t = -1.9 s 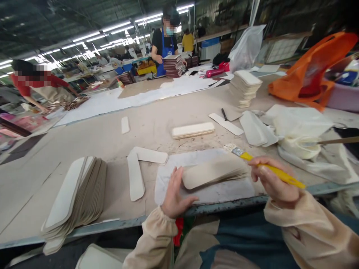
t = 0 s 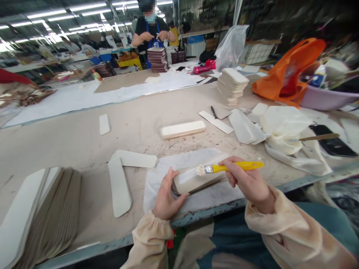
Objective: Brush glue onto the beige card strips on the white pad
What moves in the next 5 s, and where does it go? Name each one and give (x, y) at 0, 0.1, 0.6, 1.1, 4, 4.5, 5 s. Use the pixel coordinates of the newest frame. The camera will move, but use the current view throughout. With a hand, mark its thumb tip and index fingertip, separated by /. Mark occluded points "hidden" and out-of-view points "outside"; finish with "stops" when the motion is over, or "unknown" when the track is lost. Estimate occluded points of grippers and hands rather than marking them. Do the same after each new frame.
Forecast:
yellow-handled glue brush: (230, 167) (212, 175) (220, 173) (251, 160) (272, 163) (262, 166) (258, 164)
white rounded strip: hidden hidden hidden hidden (160, 188) (235, 202) (221, 191)
left hand: (185, 193)/(173, 169) (185, 193)/(171, 168) (185, 193)/(173, 169) (183, 191)/(171, 168) (150, 208)/(150, 202) (220, 213)/(218, 215) (196, 201)/(197, 205)
right hand: (226, 161)/(220, 165) (210, 168)/(206, 174) (216, 168)/(215, 174) (245, 155)/(242, 161) (269, 172)/(264, 164) (249, 174)/(255, 165) (240, 169)/(251, 165)

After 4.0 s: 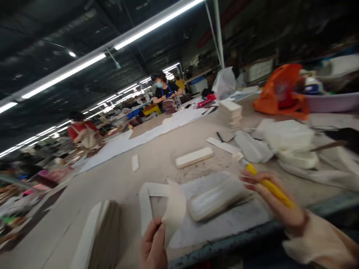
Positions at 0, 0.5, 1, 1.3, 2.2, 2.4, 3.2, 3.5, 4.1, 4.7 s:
yellow-handled glue brush: (263, 180) (261, 184) (260, 183) (244, 178) (237, 180) (221, 195) (247, 181) (249, 178) (279, 165) (282, 167)
beige card strip: (218, 196) (218, 196) (218, 196) (218, 196) (218, 196) (218, 196) (218, 196) (215, 196) (252, 205) (262, 210)
white rounded strip: (174, 209) (241, 222) (230, 213) (215, 198) (213, 200) (217, 198) (215, 197) (214, 195) (251, 204) (262, 209)
left hand: (167, 223)/(168, 222) (224, 231)/(227, 237) (207, 223)/(211, 229) (195, 205)/(194, 204) (195, 202)/(192, 201) (196, 203)/(192, 200) (196, 202)/(192, 200) (196, 202)/(192, 197) (248, 214)/(243, 217) (258, 218)/(257, 220)
right hand: (260, 188)/(259, 182) (250, 194)/(257, 184) (244, 190)/(255, 185) (233, 182)/(239, 178) (231, 184)/(231, 182) (216, 204)/(218, 201) (239, 184)/(242, 181) (239, 181)/(245, 179) (260, 164)/(272, 165) (264, 165)/(274, 165)

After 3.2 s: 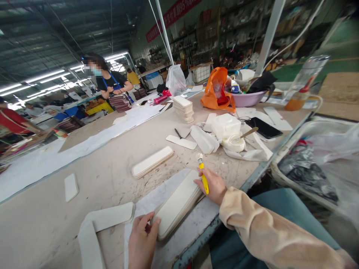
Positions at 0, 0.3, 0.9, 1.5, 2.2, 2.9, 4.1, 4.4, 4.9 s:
yellow-handled glue brush: (204, 176) (205, 173) (225, 158) (226, 158) (226, 157) (224, 159) (174, 141) (171, 144) (181, 140)
beige card strip: (179, 203) (177, 203) (211, 204) (219, 205) (218, 203) (216, 210) (152, 161) stops
white rounded strip: (178, 202) (177, 201) (210, 203) (218, 204) (217, 202) (215, 209) (152, 159) stops
left hand: (158, 218)/(155, 215) (158, 219)/(154, 211) (207, 214)/(204, 215) (215, 215)/(215, 215) (230, 235)/(227, 231) (224, 239)/(225, 240) (136, 165)/(135, 165) (137, 161)/(135, 162) (136, 169)/(135, 166)
right hand: (198, 180)/(200, 177) (197, 179)/(201, 175) (211, 161)/(220, 158) (214, 160)/(221, 157) (214, 160)/(221, 157) (211, 166)/(220, 160) (170, 147)/(172, 144) (168, 148)/(169, 145) (175, 146)/(179, 145)

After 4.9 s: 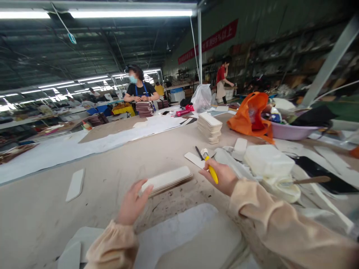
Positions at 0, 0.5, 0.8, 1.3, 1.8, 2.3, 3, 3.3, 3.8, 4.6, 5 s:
yellow-handled glue brush: (210, 167) (285, 248) outside outside outside outside (222, 251) (247, 225) outside outside outside
left hand: (149, 189)/(147, 182) outside/(166, 258) outside/(162, 255) outside/(154, 250) outside/(157, 252) outside/(154, 254) outside/(153, 253) outside/(154, 252) outside/(154, 254) outside/(155, 253) outside/(156, 252)
right hand: (201, 172)/(206, 171) (270, 243)/(259, 230) outside/(226, 266) outside outside (222, 263)/(216, 266) (212, 243)/(214, 251) (237, 218)/(238, 223) outside outside (209, 268)/outside

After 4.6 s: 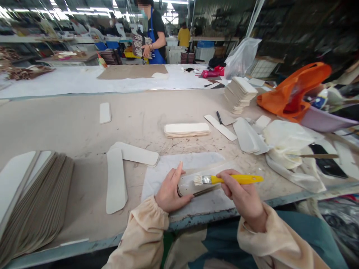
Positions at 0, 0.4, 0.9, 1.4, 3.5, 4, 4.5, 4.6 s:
yellow-handled glue brush: (228, 179) (231, 180) (221, 173) (268, 174) (270, 181) (289, 184) stops
left hand: (191, 196)/(181, 162) (191, 196)/(181, 162) (189, 194)/(181, 163) (188, 192)/(181, 163) (184, 190)/(181, 166) (179, 138)/(178, 132) (149, 155)/(153, 147) (146, 160)/(150, 152)
right hand: (222, 172)/(217, 179) (221, 174)/(220, 180) (218, 167)/(215, 173) (257, 169)/(253, 170) (261, 174)/(252, 178) (281, 177)/(272, 173) (287, 176)/(273, 176) (283, 176)/(271, 176)

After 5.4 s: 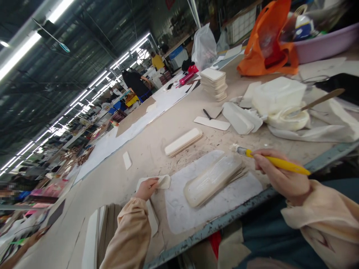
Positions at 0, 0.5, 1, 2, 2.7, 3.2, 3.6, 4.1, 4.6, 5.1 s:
yellow-handled glue brush: (270, 160) (254, 186) (247, 171) (239, 155) (227, 174) (242, 157) (258, 151) (267, 150) (267, 151) (270, 149)
beige card strip: (214, 179) (214, 179) (214, 179) (214, 179) (214, 179) (214, 179) (215, 179) (253, 200) (255, 202) (255, 192)
white rounded strip: (158, 182) (212, 204) (226, 191) (209, 181) (208, 181) (208, 180) (214, 178) (250, 199) (252, 201) (253, 191)
left hand: (158, 182)/(159, 184) (203, 202)/(207, 202) (209, 220)/(212, 220) (192, 193)/(188, 188) (192, 192)/(187, 187) (192, 193)/(187, 187) (199, 192)/(194, 181) (250, 207)/(246, 206) (252, 208)/(248, 205) (264, 228)/(261, 221)
right hand: (257, 158)/(253, 156) (243, 209)/(248, 195) unknown

